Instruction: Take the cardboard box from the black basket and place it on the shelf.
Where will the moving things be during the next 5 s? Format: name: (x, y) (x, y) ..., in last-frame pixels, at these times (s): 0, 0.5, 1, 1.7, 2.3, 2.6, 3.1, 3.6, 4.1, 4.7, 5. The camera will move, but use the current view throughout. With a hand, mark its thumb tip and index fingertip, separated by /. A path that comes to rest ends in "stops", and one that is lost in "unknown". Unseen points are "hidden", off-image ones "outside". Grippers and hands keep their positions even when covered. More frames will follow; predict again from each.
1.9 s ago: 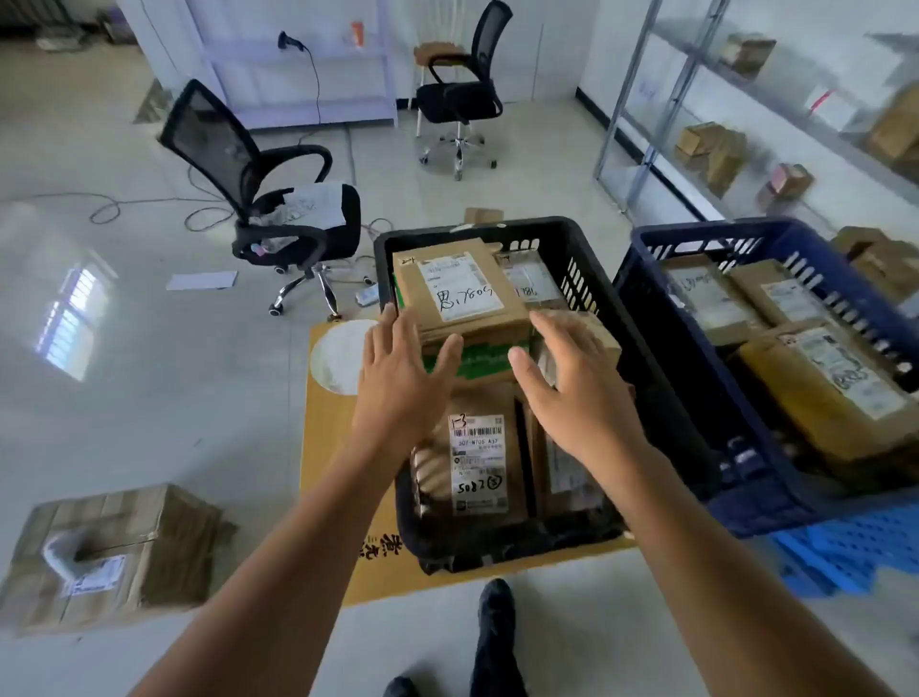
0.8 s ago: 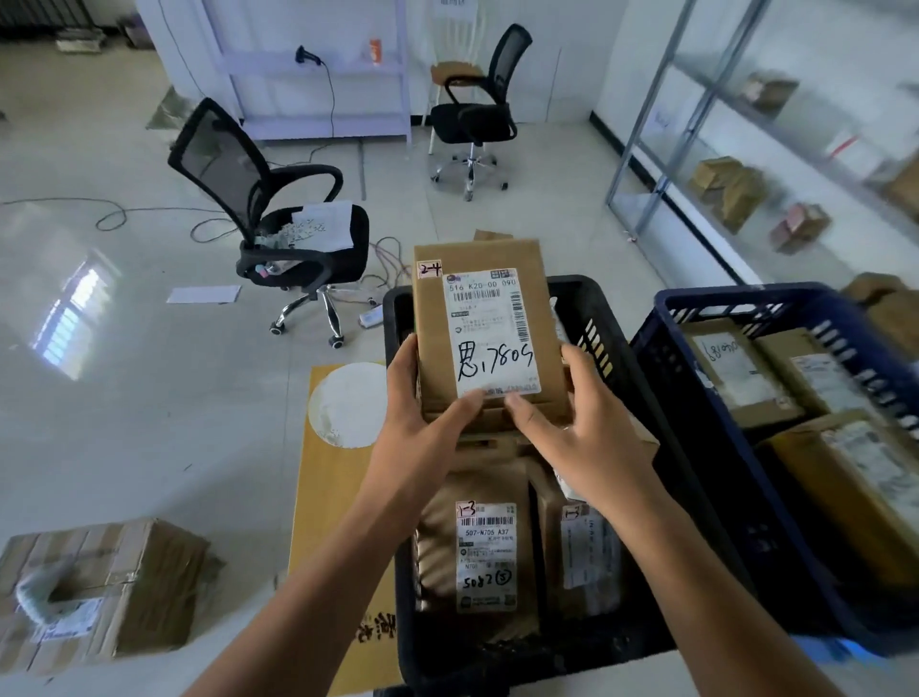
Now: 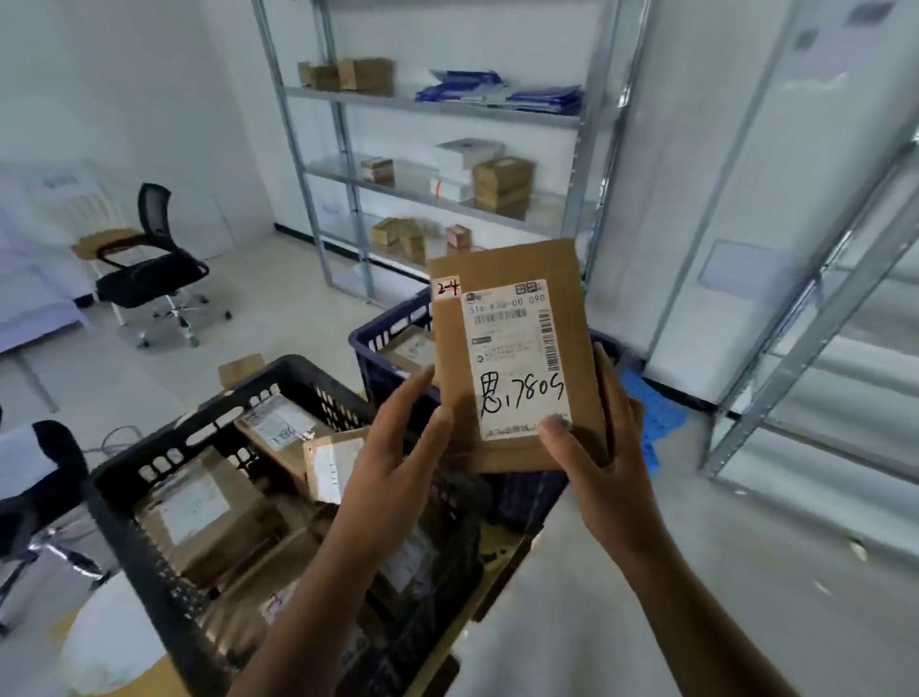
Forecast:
cardboard box with green tape: (514, 356) outside outside outside outside outside outside outside outside outside outside
left hand: (450, 406)/(435, 358) outside/(879, 465) outside outside outside outside outside outside outside outside outside
right hand: (546, 424)/(595, 347) outside outside outside outside outside outside outside outside outside outside

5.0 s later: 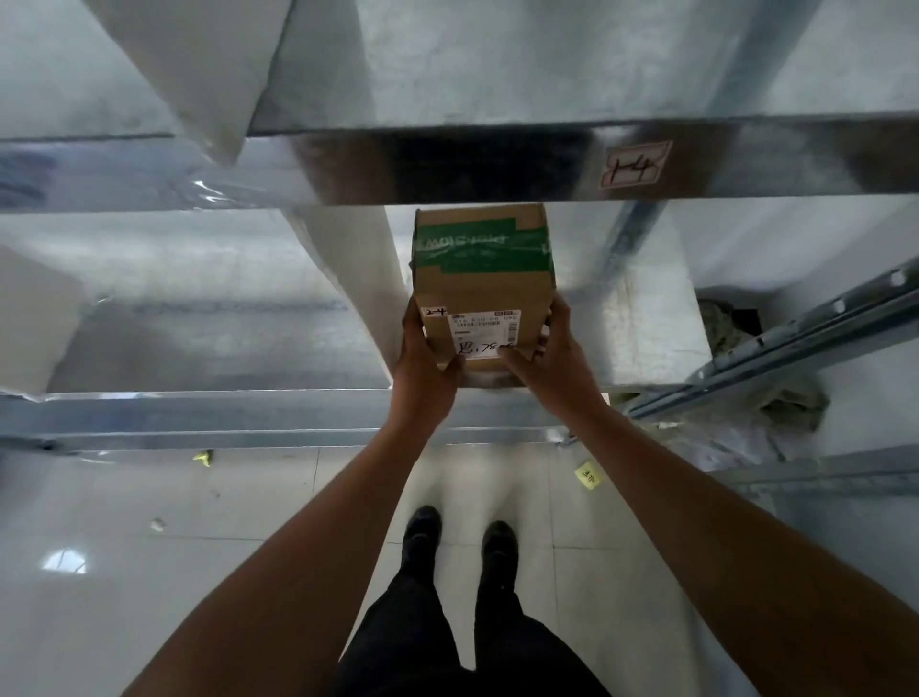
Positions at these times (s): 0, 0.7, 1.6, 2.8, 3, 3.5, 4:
left hand: (460, 358)/(419, 302) (484, 307)/(454, 235) (441, 449)/(405, 359) outside unknown
right hand: (498, 343)/(537, 286) (535, 293)/(555, 233) (495, 412)/(497, 350) outside outside unknown

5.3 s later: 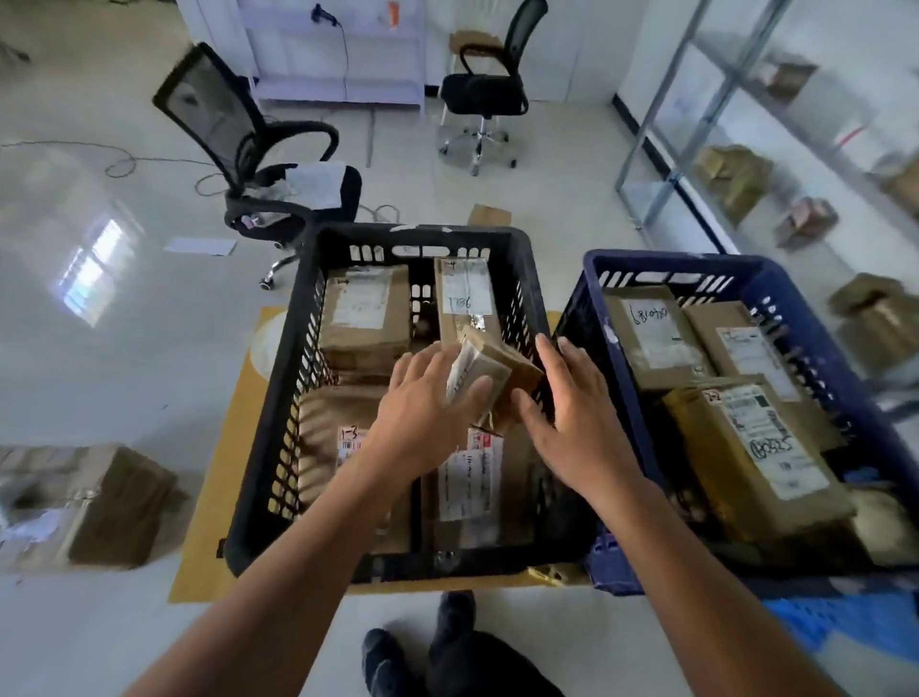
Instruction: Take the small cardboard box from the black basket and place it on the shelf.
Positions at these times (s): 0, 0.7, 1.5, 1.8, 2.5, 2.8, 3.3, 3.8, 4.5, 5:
small cardboard box marked 7917: (491, 377) (494, 355) (480, 276) (491, 276) (667, 428) outside hidden hidden hidden hidden
left hand: (487, 373)/(458, 337) (477, 317)/(479, 304) (477, 303)/(435, 242) (483, 297)/(447, 235) (565, 424)/(576, 362) (715, 691)/(744, 587) unknown
right hand: (515, 388)/(543, 329) (510, 356)/(518, 323) (506, 293)/(517, 266) (505, 291)/(532, 239) (663, 464)/(754, 427) outside unknown

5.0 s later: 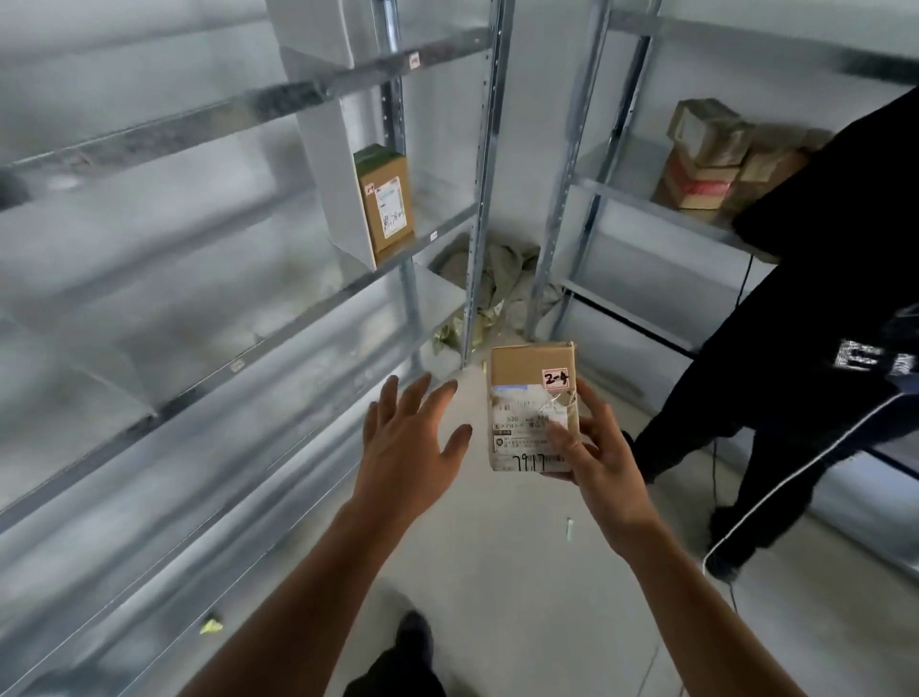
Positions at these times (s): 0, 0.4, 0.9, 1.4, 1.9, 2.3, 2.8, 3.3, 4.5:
small cardboard box marked 7917: (533, 408) (498, 284) (486, 228) (467, 194) (437, 193) (432, 194) (434, 186) (434, 181) (431, 189)
left hand: (464, 426)/(448, 377) (452, 278)/(438, 253) (454, 219)/(438, 204) (463, 167)/(443, 179) (445, 191)/(423, 178) (438, 196)/(414, 184) (435, 162)/(416, 163) (447, 141)/(425, 136) (424, 162)/(401, 164)
right hand: (549, 424)/(566, 377) (502, 267)/(512, 241) (493, 205)/(498, 190) (481, 176)/(476, 159) (452, 171)/(449, 162) (444, 162)/(444, 169) (443, 162)/(440, 150) (440, 152)/(434, 139) (439, 169)/(430, 158)

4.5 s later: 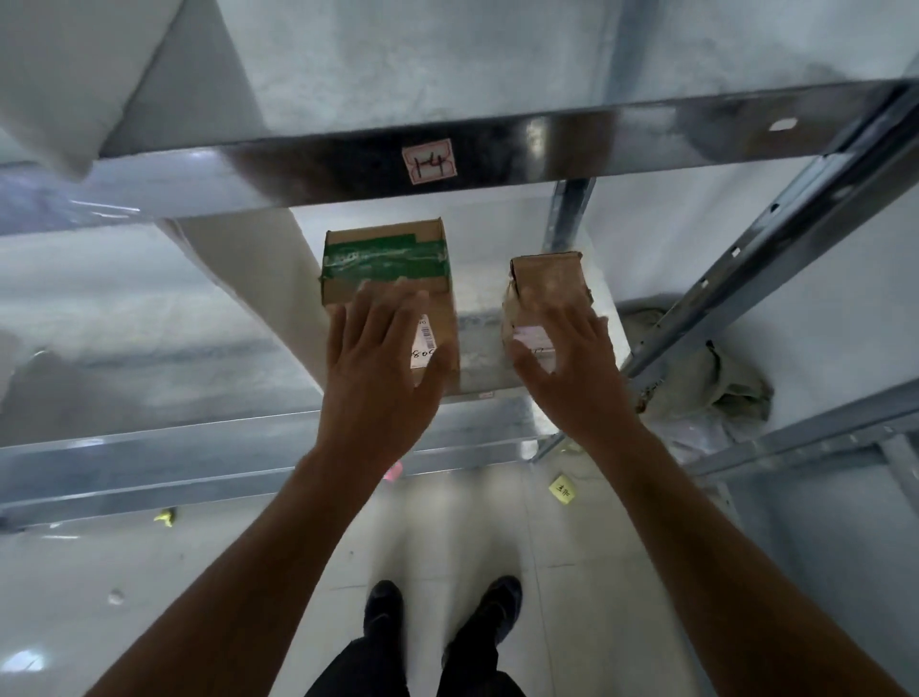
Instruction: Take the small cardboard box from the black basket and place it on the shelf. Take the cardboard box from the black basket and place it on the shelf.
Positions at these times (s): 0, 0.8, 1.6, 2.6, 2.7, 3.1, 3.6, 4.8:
left hand: (446, 344)/(421, 306) outside outside unknown
right hand: (510, 342)/(524, 297) outside outside unknown

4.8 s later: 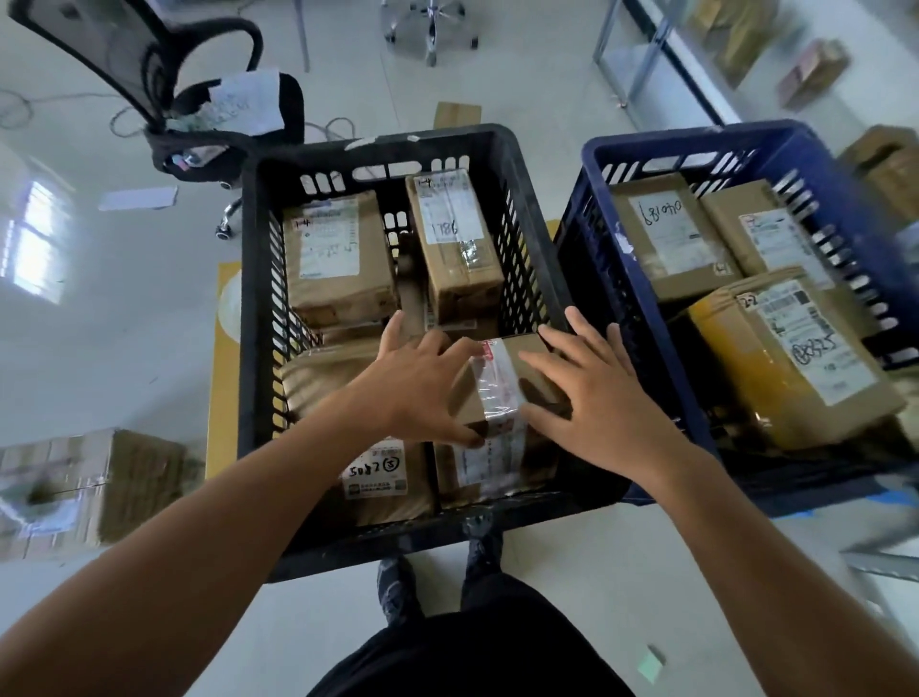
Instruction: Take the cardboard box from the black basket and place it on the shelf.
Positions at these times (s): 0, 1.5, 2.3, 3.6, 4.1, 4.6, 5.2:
cardboard box with white and red tape: (497, 414) (380, 388) hidden hidden hidden hidden hidden
left hand: (490, 439)/(484, 342) (336, 382)/(296, 285) outside unknown
right hand: (517, 404)/(517, 350) (439, 444)/(559, 279) unknown

